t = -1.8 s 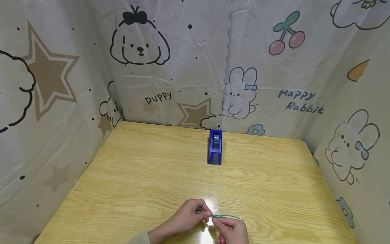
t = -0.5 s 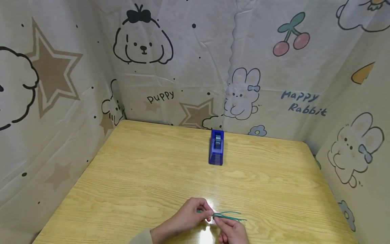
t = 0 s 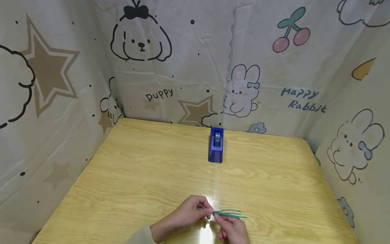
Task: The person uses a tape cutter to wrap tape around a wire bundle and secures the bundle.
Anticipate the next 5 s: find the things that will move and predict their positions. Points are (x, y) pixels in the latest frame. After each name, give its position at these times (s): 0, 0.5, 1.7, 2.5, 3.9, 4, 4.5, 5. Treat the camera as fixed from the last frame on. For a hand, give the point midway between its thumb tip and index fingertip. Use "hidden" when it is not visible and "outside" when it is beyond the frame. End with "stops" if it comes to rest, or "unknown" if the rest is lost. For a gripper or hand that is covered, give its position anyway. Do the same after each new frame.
right hand: (213, 213) (212, 213) (213, 212) (246, 195) (218, 210) stops

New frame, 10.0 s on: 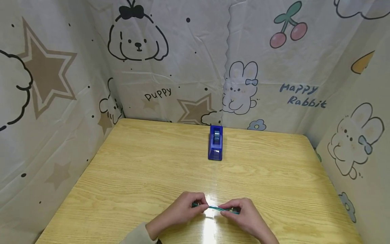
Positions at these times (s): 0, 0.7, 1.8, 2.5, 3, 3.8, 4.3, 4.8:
green wire bundle: (216, 208) (216, 206) (218, 204) (219, 202) (219, 203) (218, 201) stops
left hand: (207, 206) (206, 204) (207, 203) (208, 200) (207, 201) (208, 201) (208, 199) (208, 198)
right hand: (218, 208) (220, 205) (222, 202) (223, 200) stops

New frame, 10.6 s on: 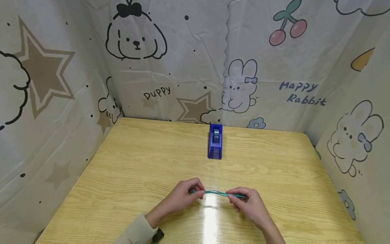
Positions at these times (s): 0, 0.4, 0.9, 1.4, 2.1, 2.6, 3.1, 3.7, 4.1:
right hand: (225, 193) (226, 192) (226, 192) (227, 192) (227, 189) (227, 188) (226, 187) stops

